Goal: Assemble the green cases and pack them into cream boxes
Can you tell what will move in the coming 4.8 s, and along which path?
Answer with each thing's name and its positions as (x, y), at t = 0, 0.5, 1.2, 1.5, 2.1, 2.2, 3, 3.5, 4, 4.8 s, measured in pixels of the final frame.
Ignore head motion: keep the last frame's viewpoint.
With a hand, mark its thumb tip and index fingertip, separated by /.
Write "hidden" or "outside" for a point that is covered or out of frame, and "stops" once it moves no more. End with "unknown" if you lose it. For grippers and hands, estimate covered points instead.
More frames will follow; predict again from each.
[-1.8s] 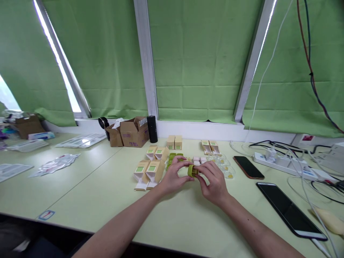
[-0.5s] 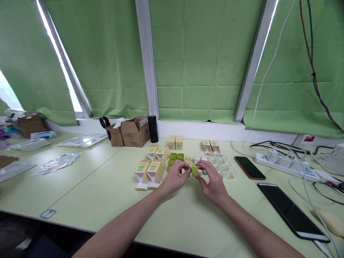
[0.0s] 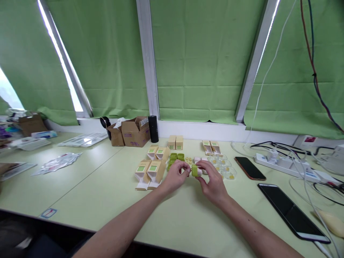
left hand: (190, 169)/(189, 173) (190, 169)/(189, 173) (189, 169)/(188, 173) (187, 167)/(186, 173) (190, 175)/(192, 162) (191, 176)/(193, 162) (192, 174)/(194, 163) (192, 175)/(194, 163) (189, 173)/(192, 160) (191, 175)/(198, 164)
right hand: (199, 175)/(196, 166) (199, 174)/(196, 166) (200, 174)/(197, 165) (200, 174)/(197, 165) (201, 174)/(196, 164) (200, 174)/(195, 167) (200, 175)/(191, 169) (200, 174)/(192, 170) (200, 172)/(198, 167) (202, 164)/(198, 171)

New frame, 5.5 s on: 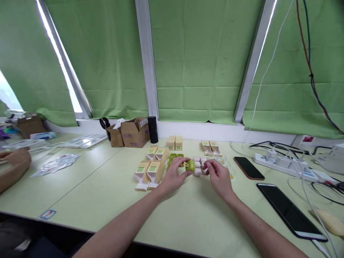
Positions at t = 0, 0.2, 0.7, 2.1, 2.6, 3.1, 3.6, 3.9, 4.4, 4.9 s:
small white insert: (205, 171) (205, 171) (205, 169) (202, 167) (200, 167) (198, 168) (198, 170) (198, 170) (198, 168) (197, 168)
right hand: (207, 162)/(204, 167) (211, 166)/(207, 164) (210, 172)/(207, 168) (201, 170)/(201, 164) (199, 170)/(197, 163) (197, 170)/(195, 167) (197, 170)/(194, 169) (197, 169)/(195, 169) (198, 167)/(195, 164) (196, 168)/(197, 168)

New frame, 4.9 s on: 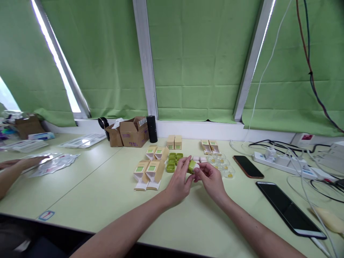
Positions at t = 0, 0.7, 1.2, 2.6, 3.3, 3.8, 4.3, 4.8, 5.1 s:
green case lid with gold ring: (191, 166) (190, 166) (191, 167) (190, 168) (193, 167) (194, 165) (198, 165) (192, 159) (187, 156)
small white insert: (196, 167) (195, 169) (195, 170) (192, 169) (193, 168) (198, 162) (197, 162) (196, 163) (191, 159)
left hand: (192, 174)/(191, 156) (194, 170)/(194, 159) (194, 170)/(195, 161) (197, 171)/(196, 163) (197, 173)/(196, 160) (184, 159)/(185, 151) (195, 168)/(202, 159) (192, 159)/(193, 161) (188, 156)/(188, 163)
right hand: (195, 168)/(196, 168) (196, 173)/(191, 165) (197, 173)/(191, 165) (197, 173)/(190, 164) (197, 173)/(193, 163) (198, 167)/(198, 161) (207, 159)/(201, 166) (208, 158)/(207, 164) (218, 167)/(216, 166)

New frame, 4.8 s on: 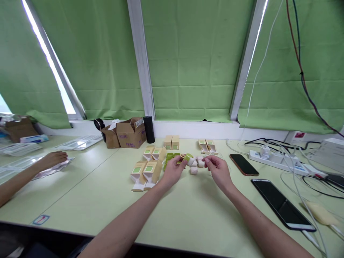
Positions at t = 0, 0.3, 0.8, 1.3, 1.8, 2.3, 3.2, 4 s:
green case lid with gold ring: (188, 158) (183, 156) (182, 155) (180, 155) (180, 155) (181, 155) (182, 156) (186, 160)
small white insert: (192, 163) (187, 159) (185, 158) (184, 157) (184, 157) (185, 157) (186, 159) (190, 163)
clear plastic case base: hidden (211, 168) (210, 169) (198, 165) (197, 166) (196, 167) stops
left hand: (189, 159)/(190, 161) (184, 156)/(185, 163) (181, 155)/(182, 163) (180, 154)/(183, 161) (180, 154)/(183, 160) (180, 155)/(183, 161) (182, 156)/(183, 162) (187, 159)/(188, 162)
right hand: (204, 158)/(203, 163) (215, 166)/(213, 166) (217, 173)/(213, 172) (201, 167)/(202, 164) (201, 167)/(199, 160) (193, 172)/(196, 161) (192, 170)/(195, 162) (197, 165)/(197, 162)

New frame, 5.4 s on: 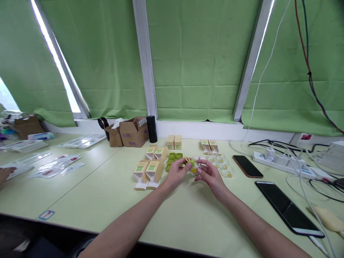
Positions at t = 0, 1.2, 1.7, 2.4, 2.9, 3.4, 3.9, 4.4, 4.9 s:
green case lid with gold ring: (191, 163) (196, 164) (199, 161) (194, 164) (193, 165) (193, 177) (195, 181) stops
clear plastic case base: (195, 168) (196, 170) (200, 164) (196, 169) (196, 169) (194, 183) (195, 187) stops
cream box with green label: (206, 146) (206, 146) (206, 146) (206, 146) (206, 146) (206, 146) (206, 146) (203, 143) (191, 149)
left hand: (193, 163)/(194, 161) (196, 169)/(194, 161) (196, 171)/(194, 158) (198, 170)/(191, 158) (196, 171)/(193, 160) (198, 188)/(198, 176) (200, 193)/(200, 179) (186, 160)/(188, 161) (181, 151)/(184, 159)
right hand: (197, 169)/(197, 164) (198, 168)/(198, 161) (205, 164)/(203, 158) (199, 170)/(202, 157) (200, 168)/(202, 157) (216, 156)/(209, 155) (203, 153)/(205, 155) (204, 148)/(203, 151) (199, 172)/(192, 170)

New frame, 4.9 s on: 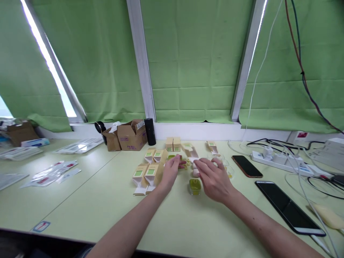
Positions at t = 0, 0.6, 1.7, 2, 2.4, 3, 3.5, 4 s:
cream box with green label: (190, 153) (184, 155) (199, 173) (199, 174) (204, 172) (196, 161) (195, 163) (197, 166)
left hand: (180, 154)/(184, 161) (181, 157)/(182, 152) (190, 171)/(189, 163) (190, 171)/(190, 164) (194, 174)/(191, 162) (192, 169)/(187, 161) (188, 165)/(188, 159) (193, 170)/(194, 159)
right hand: (199, 174)/(192, 173) (204, 178)/(198, 170) (208, 175)/(202, 167) (208, 176)/(203, 168) (204, 175)/(205, 160) (204, 174)/(210, 157) (205, 174)/(199, 163) (205, 171)/(201, 159)

